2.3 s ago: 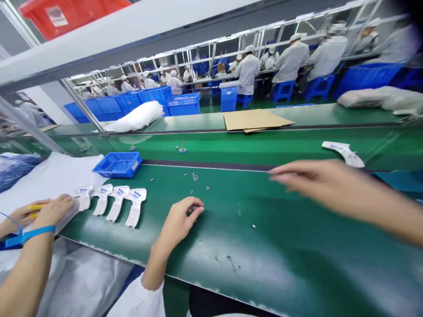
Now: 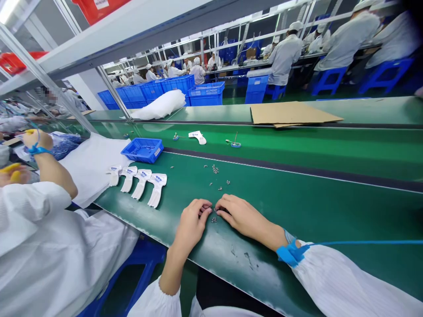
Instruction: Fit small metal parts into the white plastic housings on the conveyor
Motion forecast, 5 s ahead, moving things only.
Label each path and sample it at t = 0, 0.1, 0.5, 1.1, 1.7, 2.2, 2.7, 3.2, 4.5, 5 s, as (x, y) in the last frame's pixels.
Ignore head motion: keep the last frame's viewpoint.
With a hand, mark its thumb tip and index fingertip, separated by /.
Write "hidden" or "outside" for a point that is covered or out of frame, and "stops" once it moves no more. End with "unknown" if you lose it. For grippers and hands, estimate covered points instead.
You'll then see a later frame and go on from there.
left hand: (209, 208)/(214, 207) (209, 208)/(214, 205) (212, 206)/(215, 201) (214, 205)/(213, 199) (212, 216)/(217, 215) (192, 185)/(194, 184) (180, 167)/(177, 164) (196, 183)/(199, 182) (363, 166)/(367, 168) unknown
right hand: (219, 211)/(218, 213) (222, 207)/(220, 209) (222, 204)/(215, 200) (224, 204)/(219, 203) (230, 206)/(227, 207) (222, 194)/(219, 196) (228, 198)/(226, 202) (242, 184)/(239, 184) outside unknown

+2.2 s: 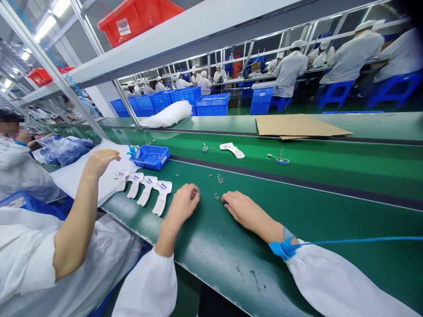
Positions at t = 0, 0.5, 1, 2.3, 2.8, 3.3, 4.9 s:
left hand: (197, 193)/(199, 193) (185, 175)/(182, 171) (201, 191)/(204, 191) (372, 184)/(376, 186) unknown
right hand: (227, 204)/(224, 206) (234, 209)/(230, 213) (248, 196)/(244, 195) outside unknown

